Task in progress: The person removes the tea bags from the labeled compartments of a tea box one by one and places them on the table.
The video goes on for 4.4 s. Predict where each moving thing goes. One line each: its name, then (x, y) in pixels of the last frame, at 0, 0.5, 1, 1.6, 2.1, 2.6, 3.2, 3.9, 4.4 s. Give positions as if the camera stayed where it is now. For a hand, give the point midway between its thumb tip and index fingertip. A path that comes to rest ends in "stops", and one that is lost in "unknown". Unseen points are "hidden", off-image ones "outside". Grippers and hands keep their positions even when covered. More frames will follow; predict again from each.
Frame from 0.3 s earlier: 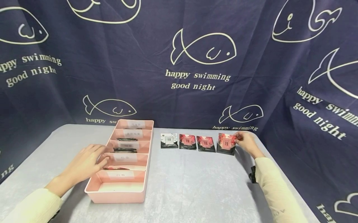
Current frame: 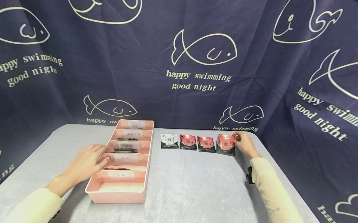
right hand: (238, 139) (237, 138) (230, 137) (212, 141) (194, 146) (178, 153) (156, 160) (139, 166) (132, 170)

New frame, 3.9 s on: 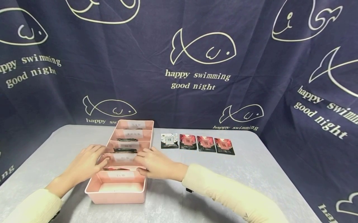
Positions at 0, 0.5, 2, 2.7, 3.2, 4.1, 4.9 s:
red and black tea bag: (117, 169) (117, 169) (120, 167) (129, 156) (147, 144) (166, 153) (168, 155)
right hand: (139, 167) (132, 171) (133, 167) (139, 148) (158, 138) (177, 148) (179, 148)

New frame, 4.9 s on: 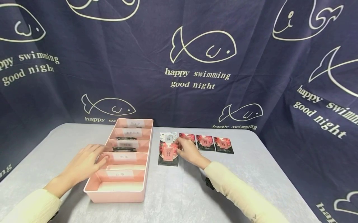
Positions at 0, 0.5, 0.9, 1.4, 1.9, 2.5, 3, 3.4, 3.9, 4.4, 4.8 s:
green and black tea bag: (125, 149) (125, 149) (125, 149) (125, 149) (125, 149) (125, 149) (125, 149) (124, 148) (125, 148) (128, 145) (134, 144)
right hand: (178, 147) (178, 148) (177, 144) (164, 143) (151, 145) (139, 147) (138, 148) (136, 148) (136, 147) (139, 145) (145, 138)

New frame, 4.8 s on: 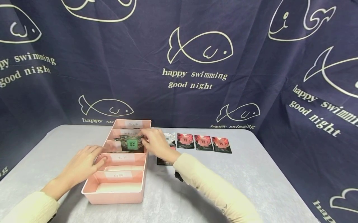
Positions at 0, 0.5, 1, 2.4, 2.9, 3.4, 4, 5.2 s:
green and black tea bag: (133, 144) (139, 138) (161, 139) (188, 156) stops
right hand: (143, 138) (152, 132) (173, 133) (201, 149) (199, 148) (200, 147) (191, 144) (149, 148)

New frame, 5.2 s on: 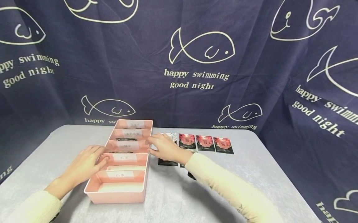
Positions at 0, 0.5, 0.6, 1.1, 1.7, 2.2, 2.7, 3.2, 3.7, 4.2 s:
green and black tea bag: (125, 152) (125, 152) (125, 152) (125, 152) (124, 152) (125, 150) (131, 146) (139, 138) (165, 139) (190, 147)
right hand: (150, 148) (138, 151) (137, 152) (133, 155) (133, 155) (134, 148) (140, 139) (148, 131) (173, 133) (198, 140)

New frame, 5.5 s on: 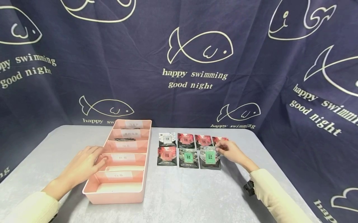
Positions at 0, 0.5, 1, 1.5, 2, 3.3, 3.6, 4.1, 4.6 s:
right hand: (220, 151) (217, 150) (218, 149) (208, 146) (188, 144) (145, 137) (139, 137) (135, 137) (136, 137)

